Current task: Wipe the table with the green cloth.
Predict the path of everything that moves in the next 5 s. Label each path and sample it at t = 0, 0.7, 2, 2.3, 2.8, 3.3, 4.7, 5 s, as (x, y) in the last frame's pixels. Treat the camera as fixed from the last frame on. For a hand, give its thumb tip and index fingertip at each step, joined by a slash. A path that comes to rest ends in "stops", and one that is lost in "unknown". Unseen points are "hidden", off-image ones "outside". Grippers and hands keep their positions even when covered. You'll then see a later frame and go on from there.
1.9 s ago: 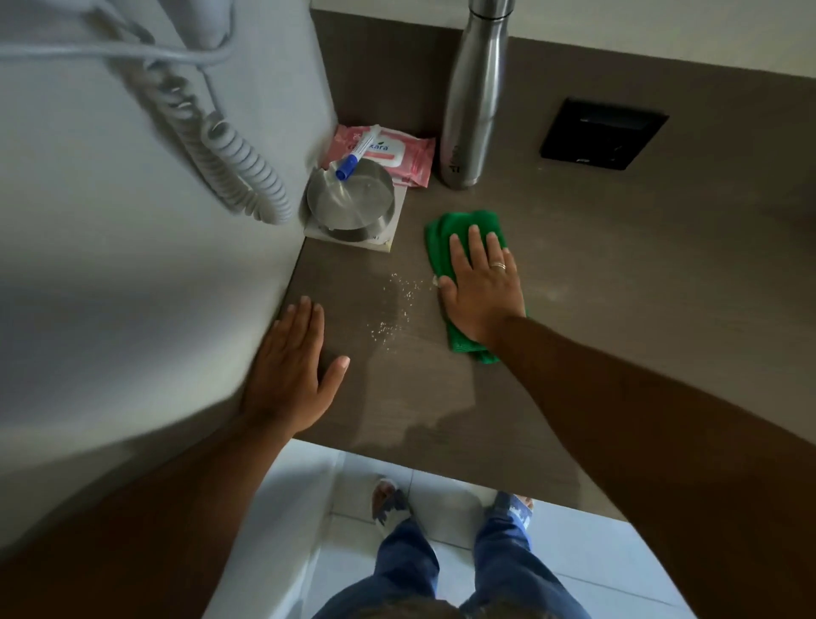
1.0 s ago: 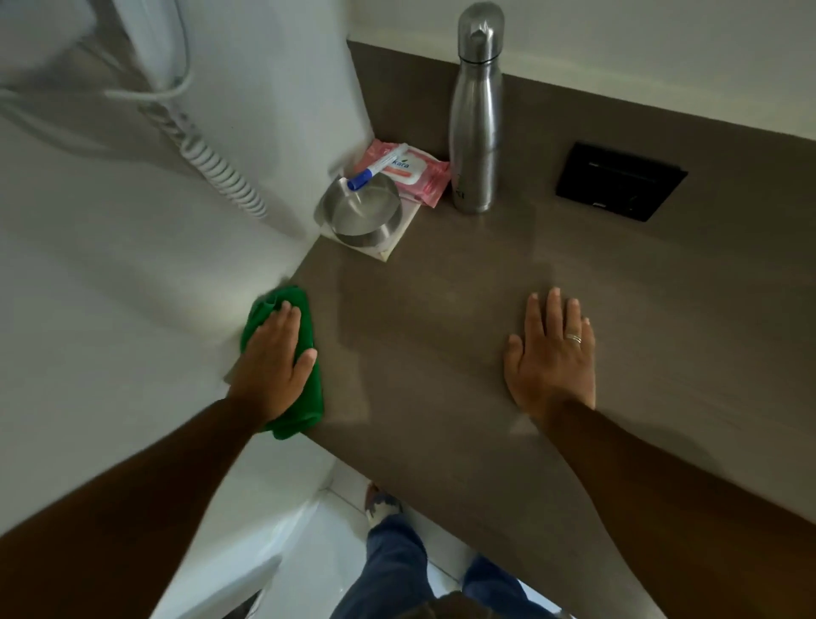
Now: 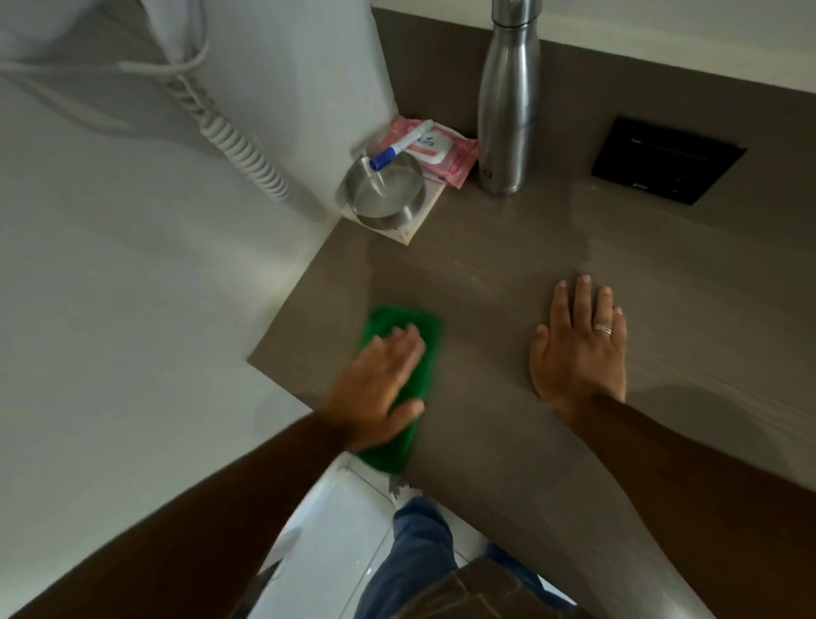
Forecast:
green cloth: (400, 383) (409, 352) (339, 353) (448, 269) (501, 285) (477, 327) (365, 471) (391, 507)
left hand: (418, 385)/(411, 325) (448, 369)/(444, 311) (389, 399)/(394, 335) (486, 275)/(474, 226) (514, 286)/(507, 238) (439, 292)/(430, 249) (455, 344)/(480, 291) (415, 423)/(437, 393)
right hand: (545, 327)/(571, 287) (543, 328)/(572, 287) (550, 321)/(574, 284) (648, 359)/(673, 328) (588, 327)/(613, 294) (492, 354)/(519, 316) (395, 473)/(412, 418) (447, 502)/(487, 486)

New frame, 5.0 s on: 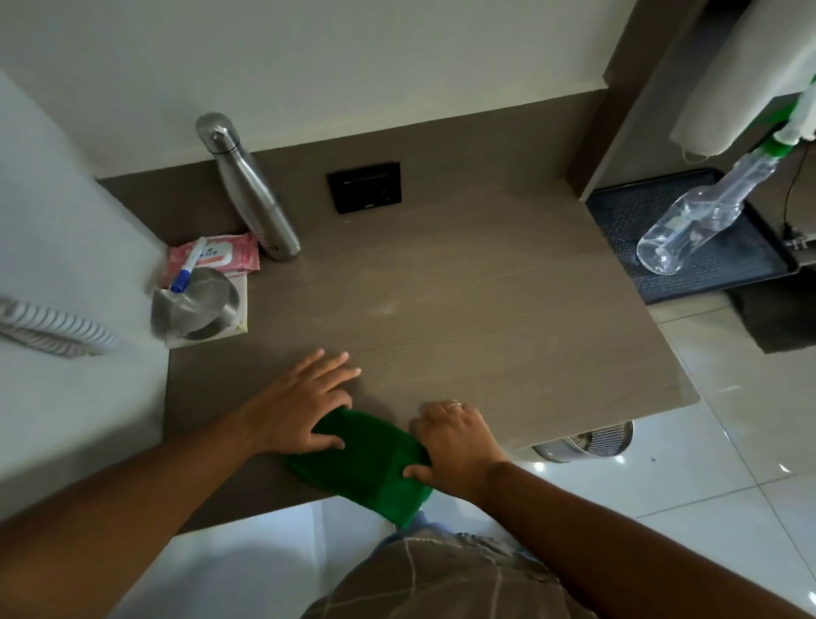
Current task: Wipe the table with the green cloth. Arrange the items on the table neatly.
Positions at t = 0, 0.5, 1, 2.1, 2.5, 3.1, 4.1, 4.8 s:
green cloth: (363, 465) (687, 327) outside outside (809, 221) hidden hidden hidden
steel water bottle: (251, 189) (251, 189) (251, 189) (251, 189) (251, 189) (251, 189) (510, 128) (590, 121)
round steel ashtray: (198, 304) (198, 304) (198, 304) (198, 304) (198, 304) (194, 300) (426, 229) (515, 207)
left hand: (347, 437)/(347, 408) (561, 318)/(541, 313) (718, 287)/(712, 284) (683, 274)/(675, 270) (383, 318)/(373, 321) (218, 313)/(215, 309) (421, 250)/(426, 252) (515, 233)/(516, 236)
right hand: (406, 463)/(422, 433) (650, 336)/(623, 338) (813, 294)/(810, 297) (773, 265)/(748, 254) (531, 274)/(513, 257) (217, 160)/(218, 107) (508, 82)/(517, 31) (610, 80)/(608, 52)

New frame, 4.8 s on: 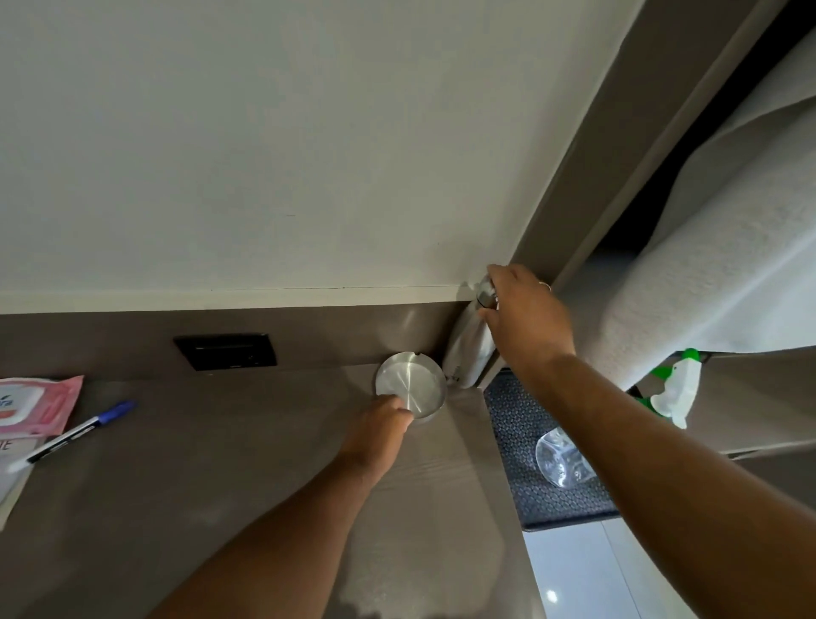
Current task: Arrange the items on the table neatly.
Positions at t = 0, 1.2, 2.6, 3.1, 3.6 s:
steel water bottle: (472, 340) hidden (361, 348) (361, 348) hidden
white marker with blue cap: (71, 435) (71, 435) (71, 435) (82, 427) (22, 432)
pink wet wipes pack: (25, 406) (3, 409) (249, 395) (240, 392) (222, 381)
left hand: (397, 426)/(398, 429) outside (198, 416)/(197, 419) (67, 432)/(57, 418) outside
right hand: (490, 310)/(489, 283) (75, 395)/(93, 394) (291, 375)/(290, 389) (165, 406)/(164, 401) (46, 404)/(41, 398)

